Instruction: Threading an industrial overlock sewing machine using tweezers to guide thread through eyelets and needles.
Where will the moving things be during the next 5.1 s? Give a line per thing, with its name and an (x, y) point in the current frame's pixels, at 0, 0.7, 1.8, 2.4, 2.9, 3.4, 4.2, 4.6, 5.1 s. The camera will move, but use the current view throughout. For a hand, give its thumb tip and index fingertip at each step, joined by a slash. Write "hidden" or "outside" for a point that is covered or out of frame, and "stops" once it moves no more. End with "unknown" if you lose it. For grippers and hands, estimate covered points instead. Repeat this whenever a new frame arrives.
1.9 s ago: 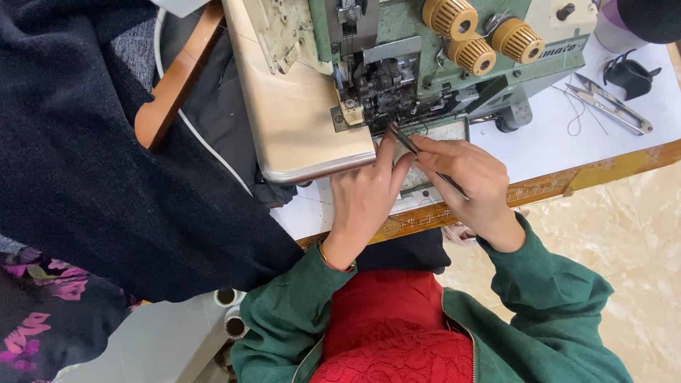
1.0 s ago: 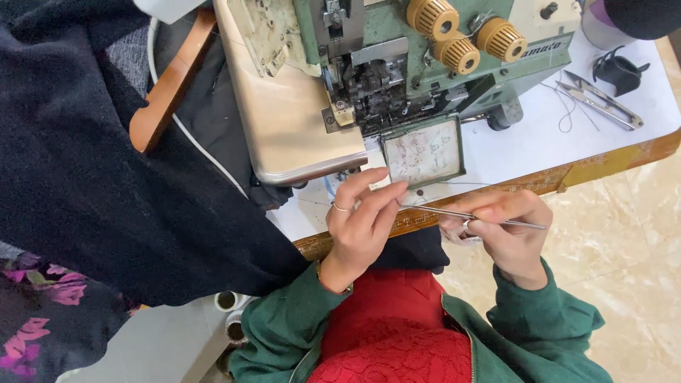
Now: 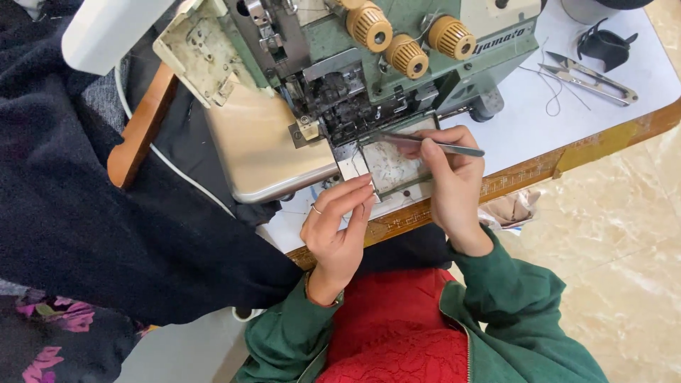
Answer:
long metal tweezers: (428, 143) (432, 180) (584, 214) (418, 151) (408, 174) (553, 186) (530, 152) (535, 184) (509, 187)
thin black thread: (360, 162) (407, 155) (402, 145) (402, 145) (402, 145) (402, 145) (402, 145) (491, 178) (466, 182)
left hand: (371, 192)/(373, 188) (402, 197)/(394, 173) (381, 183)/(371, 170) (378, 200)/(374, 191) (379, 198)/(377, 190) (385, 200)/(379, 191) (403, 203)/(399, 191) (459, 182)/(470, 140) (445, 182)/(449, 174)
right hand: (426, 138)/(428, 139) (466, 158)/(462, 164) (621, 217)/(573, 196) (410, 146)/(411, 141) (393, 169)/(395, 163) (549, 179)/(521, 167) (509, 148)/(514, 140) (497, 167)/(504, 169) (472, 175)/(477, 176)

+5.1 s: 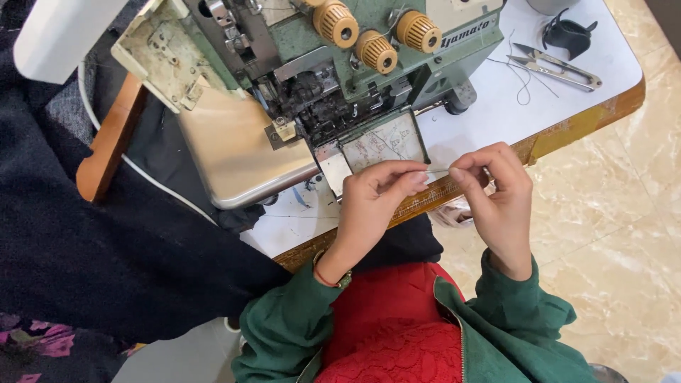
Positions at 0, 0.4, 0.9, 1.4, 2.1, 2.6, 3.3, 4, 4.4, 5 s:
long metal tweezers: (485, 174) (483, 175) (426, 202) (437, 197) (458, 179) (451, 200) (411, 201) (407, 147) (394, 141) (397, 137)
thin black thread: (438, 170) (421, 179) (384, 193) (378, 190) (356, 170) (360, 173) (347, 174) (348, 144) (345, 136) (355, 127)
left hand: (424, 174)/(428, 166) (391, 166)/(405, 156) (381, 173)/(401, 155) (383, 185)/(377, 161) (336, 165)/(350, 160) (348, 172)/(357, 171) (349, 167)/(355, 163) (327, 202)/(323, 193) (329, 201)/(325, 193) (328, 199)/(329, 191)
right hand: (450, 166)/(455, 166) (448, 168)/(470, 141) (394, 176)/(402, 172) (397, 176)/(402, 177) (483, 177)/(447, 179) (433, 200)/(444, 193) (403, 204)/(406, 201) (398, 147)/(404, 149) (385, 143)/(391, 146) (389, 140)/(396, 143)

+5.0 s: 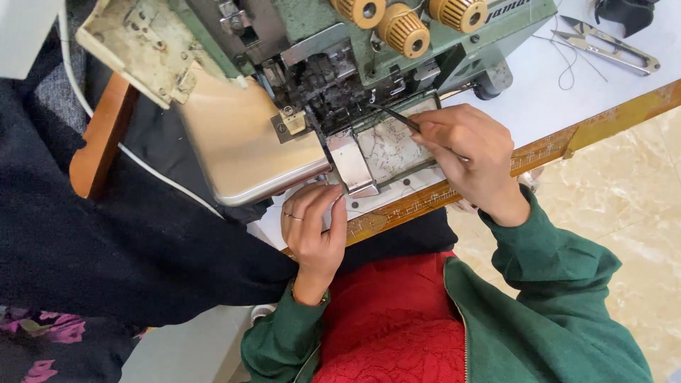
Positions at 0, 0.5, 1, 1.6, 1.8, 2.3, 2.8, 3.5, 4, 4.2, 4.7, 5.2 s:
long metal tweezers: (420, 129) (425, 133) (428, 137) (416, 131) (419, 132) (420, 132) (419, 132) (417, 133) (411, 137) (409, 136) (407, 137) (413, 136)
thin black thread: (375, 128) (375, 130) (378, 112) (366, 107) (373, 111) (373, 112) (370, 109) (374, 112) (370, 112) (368, 110) (364, 110) (368, 116)
left hand: (341, 194)/(341, 186) (347, 192)/(349, 186) (408, 170)/(371, 140) (414, 176)/(369, 135) stops
right hand: (411, 132)/(419, 136) (416, 135)/(423, 137) (424, 138)/(433, 143) (414, 132)/(427, 143) (415, 132)/(425, 141) (419, 132)/(428, 140) (420, 133)/(430, 142) (414, 136)/(428, 142) (411, 141)/(419, 143) stops

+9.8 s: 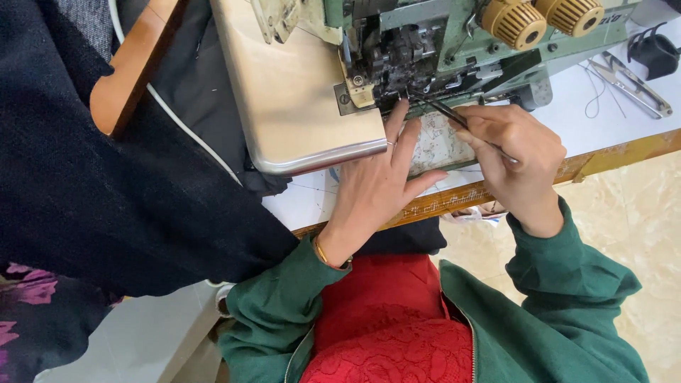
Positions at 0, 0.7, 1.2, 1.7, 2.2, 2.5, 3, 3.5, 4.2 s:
long metal tweezers: (468, 127) (475, 126) (500, 132) (457, 144) (451, 135) (444, 135) (520, 199) (512, 175) (476, 186)
thin black thread: (418, 99) (415, 100) (412, 102) (409, 104) (407, 103) (406, 102) (456, 172) (437, 168) (406, 136)
left hand: (447, 173)/(414, 122) (447, 174)/(414, 125) (447, 175)/(414, 127) (449, 174)/(416, 125) (449, 174)/(416, 124) (449, 174)/(416, 124) (433, 170)/(415, 161) (428, 164)/(435, 154) (403, 133)/(416, 133)
right hand: (462, 126)/(473, 134) (467, 127)/(482, 128) (504, 141)/(513, 135) (456, 156)/(456, 151) (447, 149)/(450, 141) (449, 150)/(444, 142) (509, 197)/(515, 195) (534, 178)/(530, 171) (451, 184)/(468, 182)

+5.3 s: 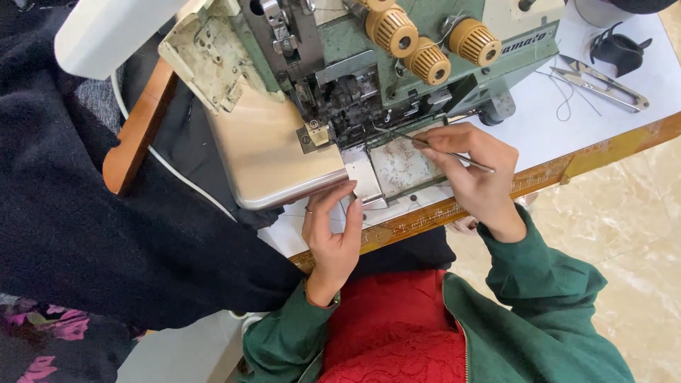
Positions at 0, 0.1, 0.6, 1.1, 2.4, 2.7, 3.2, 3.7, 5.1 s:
long metal tweezers: (436, 148) (437, 147) (432, 145) (430, 145) (432, 160) (432, 174) (410, 167) (423, 172) (448, 221)
thin black thread: (381, 138) (382, 138) (380, 135) (378, 135) (370, 146) (380, 153) (367, 142) (379, 144) (384, 195)
left hand: (358, 199)/(349, 186) (357, 199)/(349, 186) (357, 198)/(351, 186) (359, 198)/(354, 186) (359, 198)/(356, 186) (359, 199)/(355, 186) (361, 200)/(357, 186) (361, 200)/(358, 186) (363, 190)/(378, 184)
right hand: (424, 144)/(432, 146) (426, 143)/(432, 146) (420, 143)/(426, 143) (417, 146)/(424, 144) (417, 158)/(419, 153) (408, 162)/(416, 149) (389, 164)/(391, 160) (401, 164)/(402, 164) (423, 232)/(439, 219)

